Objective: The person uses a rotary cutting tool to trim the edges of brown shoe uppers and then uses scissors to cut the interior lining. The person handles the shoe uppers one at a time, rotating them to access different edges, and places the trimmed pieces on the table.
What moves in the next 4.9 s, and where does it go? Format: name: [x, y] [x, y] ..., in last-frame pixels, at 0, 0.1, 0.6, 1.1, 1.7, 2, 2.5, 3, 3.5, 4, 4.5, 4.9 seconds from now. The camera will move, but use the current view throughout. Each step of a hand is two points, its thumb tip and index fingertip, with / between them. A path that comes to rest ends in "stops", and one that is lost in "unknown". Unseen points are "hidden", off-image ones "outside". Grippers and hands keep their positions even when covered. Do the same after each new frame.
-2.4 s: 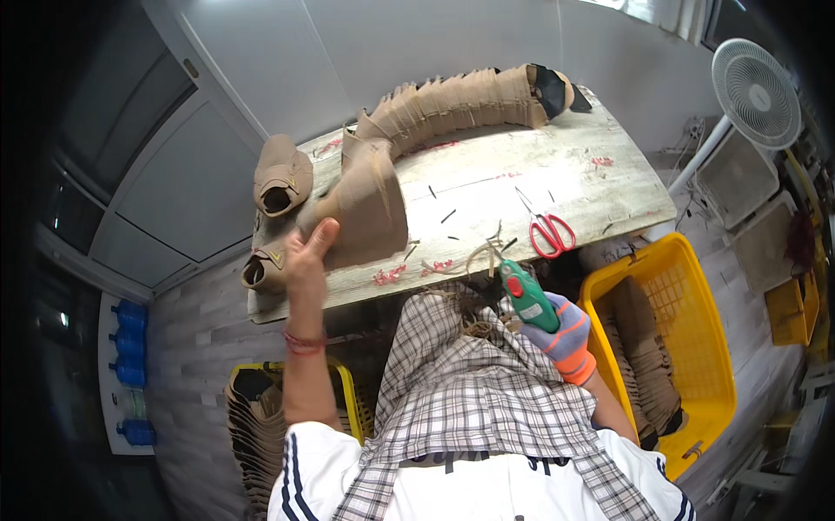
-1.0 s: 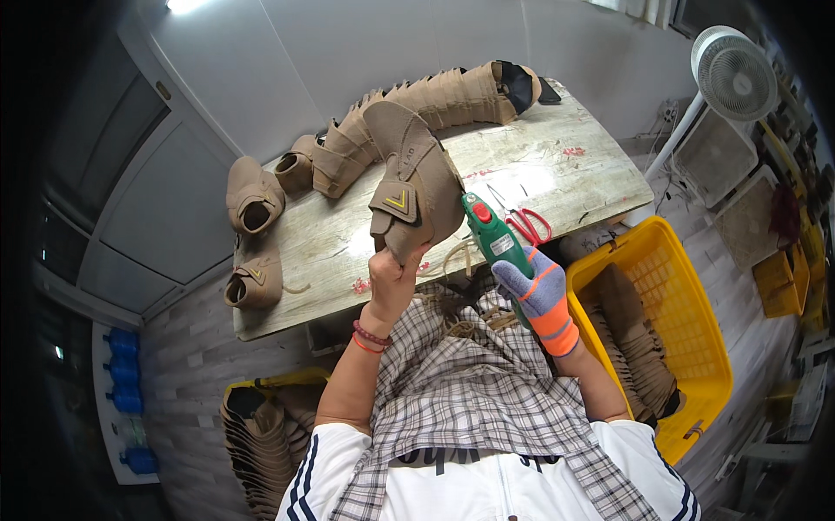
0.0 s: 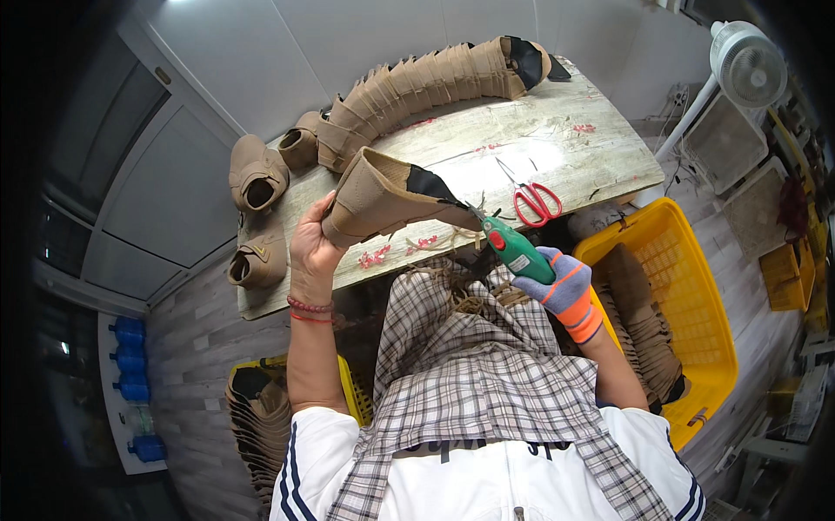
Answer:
green electric cutter: [517, 251] [515, 252] [508, 256] [504, 257] [487, 236] [521, 228] [524, 235] [510, 242] [477, 239] [513, 228] [534, 207] [555, 226]
brown shoe upper: [389, 198] [389, 203] [398, 206] [404, 209] [395, 180] [304, 112] [270, 130] stops
brown shoe upper: hidden hidden hidden hidden hidden hidden hidden [349, 165] [372, 208] [413, 188] [441, 203] [391, 210]
left hand: [326, 195]/[344, 185] [328, 198]/[346, 187] [343, 199]/[361, 189] [353, 197]/[373, 189] [373, 210]/[377, 186] [300, 169]/[293, 156] [324, 168]/[315, 176] [366, 175]/[362, 180] [373, 252]/[365, 239] [433, 260]/[429, 244] [436, 270]/[437, 246] [328, 214]/[355, 198]
right hand: [513, 281]/[536, 249] [510, 283]/[533, 250] [506, 285]/[523, 254] [503, 289]/[517, 256] [485, 270]/[502, 239] [516, 259]/[528, 241] [521, 260]/[529, 251] [510, 268]/[516, 261] [476, 268]/[490, 250] [511, 251]/[517, 250] [546, 226]/[536, 236] [553, 251]/[564, 243]

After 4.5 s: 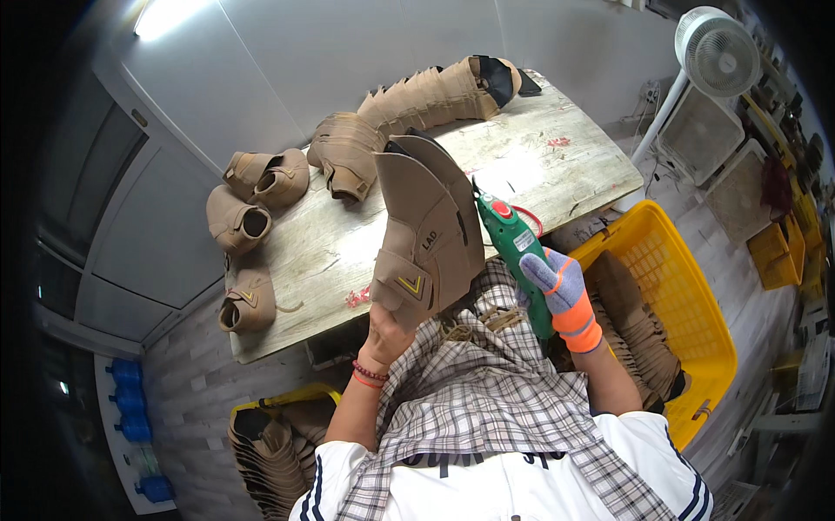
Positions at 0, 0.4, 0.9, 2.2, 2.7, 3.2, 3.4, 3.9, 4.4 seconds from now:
green electric cutter: [511, 236] [535, 250] [500, 287] [483, 275] [456, 259] [483, 236] [492, 232] [515, 250] [493, 282]
brown shoe upper: [420, 237] [365, 258] [359, 263] [218, 169] [347, 215] [391, 197] [406, 210] [347, 256] [353, 259]
left hand: [421, 305]/[419, 282] [310, 261]/[334, 243] [302, 264]/[322, 249] [245, 177]/[240, 184] [356, 246]/[355, 231] [406, 270]/[412, 255] [398, 286]/[419, 268] [292, 245]/[318, 226] [297, 248]/[317, 236]
right hand: [525, 255]/[516, 263] [535, 276]/[545, 265] [499, 319]/[517, 282] [482, 309]/[495, 278] [458, 290]/[469, 270] [485, 262]/[486, 261] [496, 256]/[493, 260] [513, 279]/[524, 264] [494, 314]/[512, 277]

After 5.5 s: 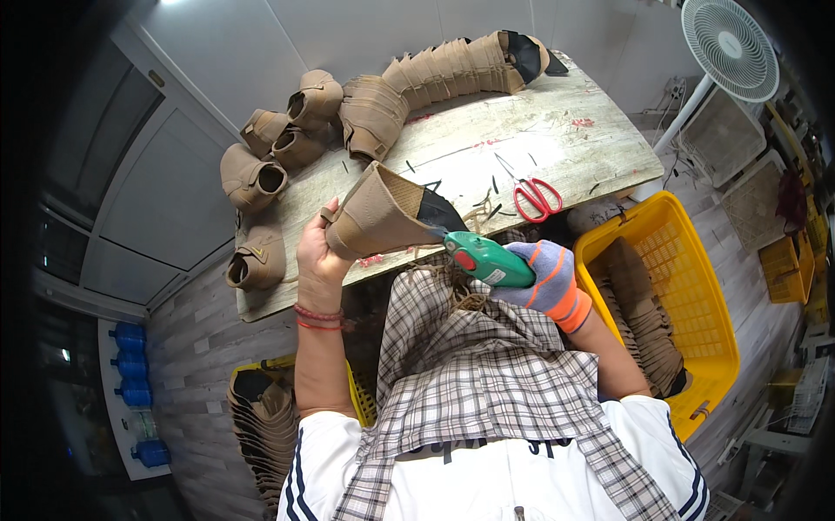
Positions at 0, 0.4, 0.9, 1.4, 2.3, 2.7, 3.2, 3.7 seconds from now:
green electric cutter: [488, 260] [522, 251] [543, 245] [535, 247] [529, 235] [531, 249] [520, 257] [501, 239]
brown shoe upper: [385, 214] [298, 190] [316, 198] stops
brown shoe upper: hidden hidden hidden [367, 135] [373, 193] [390, 198] [402, 201] [399, 174]
left hand: [330, 202]/[350, 192] [322, 225]/[315, 221] [308, 232]/[309, 216] [385, 136]/[371, 140] [307, 205]/[321, 189] [325, 196]/[342, 186] [338, 195]/[356, 184] [361, 216]/[365, 192]
right hand: [491, 292]/[502, 253] [518, 283]/[532, 251] [536, 273]/[550, 250] [526, 272]/[540, 253] [521, 268]/[545, 234] [527, 275]/[547, 249] [518, 286]/[534, 256] [498, 275]/[516, 245]

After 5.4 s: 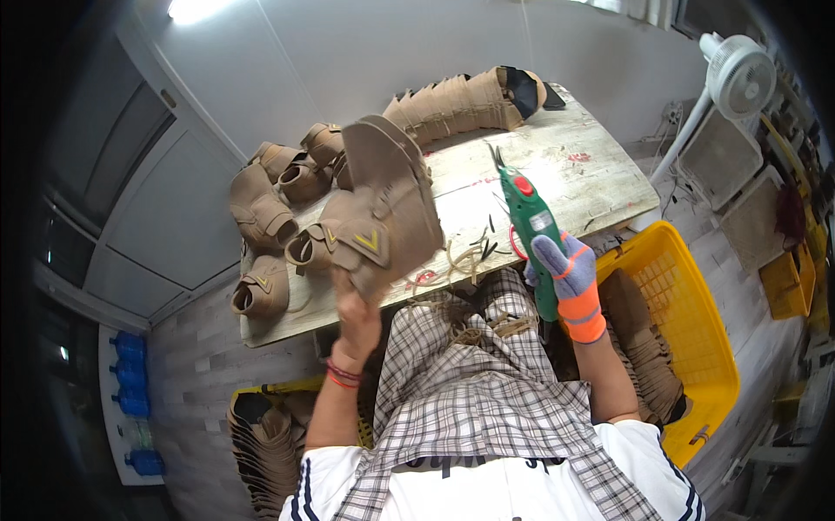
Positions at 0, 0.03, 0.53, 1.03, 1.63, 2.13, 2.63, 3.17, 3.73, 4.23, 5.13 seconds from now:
green electric cutter: [532, 219] [535, 220] [509, 245] [486, 261] [499, 243] [517, 231] [524, 269] [512, 284] [491, 285] [511, 258] [549, 258]
brown shoe upper: [380, 208] [369, 203] [276, 181] [395, 203] [408, 186] [429, 208] [390, 220] [395, 227] [403, 227] [280, 145] [278, 173]
left hand: [376, 283]/[374, 261] [362, 273]/[359, 253] [289, 215]/[286, 212] [368, 229]/[369, 205] [418, 258]/[421, 249] [409, 284]/[423, 274] [323, 210]/[344, 201] [333, 223]/[342, 216] [339, 221]/[354, 212] [287, 197]/[282, 182] [408, 173]/[413, 185]
right hand: [531, 236]/[525, 238] [533, 238]/[528, 239] [506, 268]/[512, 263] [482, 294]/[500, 270] [499, 266]/[503, 266] [524, 250]/[518, 251] [519, 299]/[540, 271] [508, 313]/[528, 280] [487, 320]/[505, 282] [500, 292]/[519, 263] [544, 285]/[550, 276]

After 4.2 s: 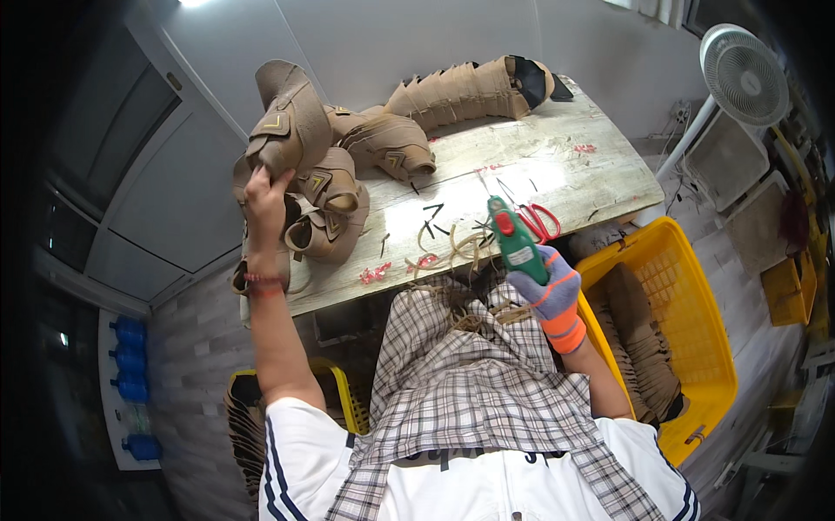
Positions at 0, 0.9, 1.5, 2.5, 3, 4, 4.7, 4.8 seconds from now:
green electric cutter: [517, 244] [554, 247] [528, 257] [544, 246] [533, 247] [570, 236] [536, 271] [535, 272]
brown shoe upper: [290, 122] [286, 152] stops
nested bunch of brown shoe uppers: [391, 143] [391, 149] [443, 198] [457, 196] [456, 193] [448, 206] [416, 213] [416, 213]
left hand: [294, 174]/[290, 159] [416, 157]/[420, 170] [402, 222]/[414, 211] [454, 260]/[452, 252] [462, 265]/[459, 259] [400, 211]/[412, 198] [349, 199]/[366, 194] [350, 199]/[367, 194]
right hand: [504, 277]/[524, 249] [548, 274]/[555, 266] [521, 283]/[535, 270] [538, 270]/[544, 267] [526, 271]/[536, 267] [563, 255]/[568, 255] [527, 300]/[554, 271] [527, 300]/[553, 272]

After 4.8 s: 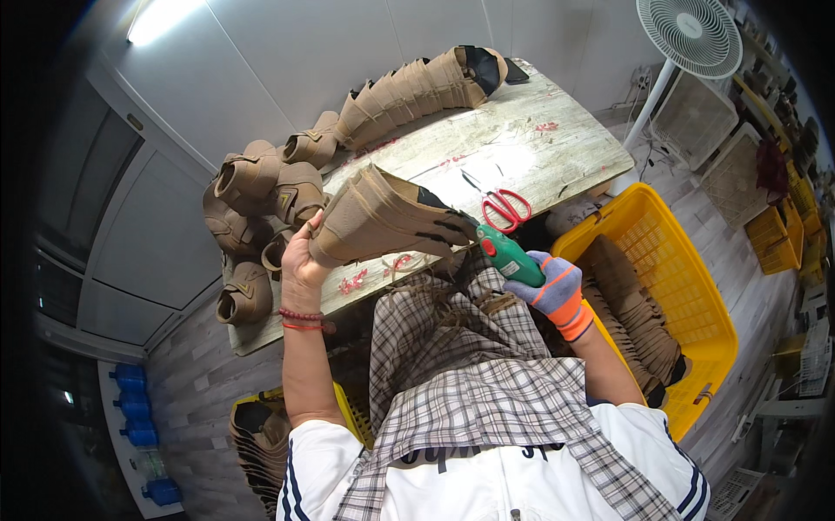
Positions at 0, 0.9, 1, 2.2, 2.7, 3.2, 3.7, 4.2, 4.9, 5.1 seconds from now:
green electric cutter: [509, 257] [472, 240] [485, 233] [483, 217] [492, 203] [505, 195] [516, 226] [505, 246] [488, 245] [482, 238]
nested bunch of brown shoe uppers: [381, 218] [386, 205] [380, 198] [395, 165] [396, 149] [412, 166] [370, 192] [372, 203] [383, 201] [383, 192]
left hand: [315, 214]/[331, 206] [345, 208]/[357, 196] [351, 211]/[356, 197] [355, 183]/[364, 165] [408, 223]/[404, 213] [402, 252]/[413, 240] [306, 190]/[326, 177] [305, 202]/[322, 192] [322, 193]/[343, 184] [320, 193]/[340, 179]
right hand: [504, 287]/[527, 254] [473, 273]/[490, 246] [481, 267]/[496, 243] [477, 251]/[495, 228] [488, 227]/[495, 223] [509, 215]/[502, 216] [514, 256]/[532, 234] [502, 277]/[524, 241] [486, 278]/[508, 241] [480, 274]/[502, 233]

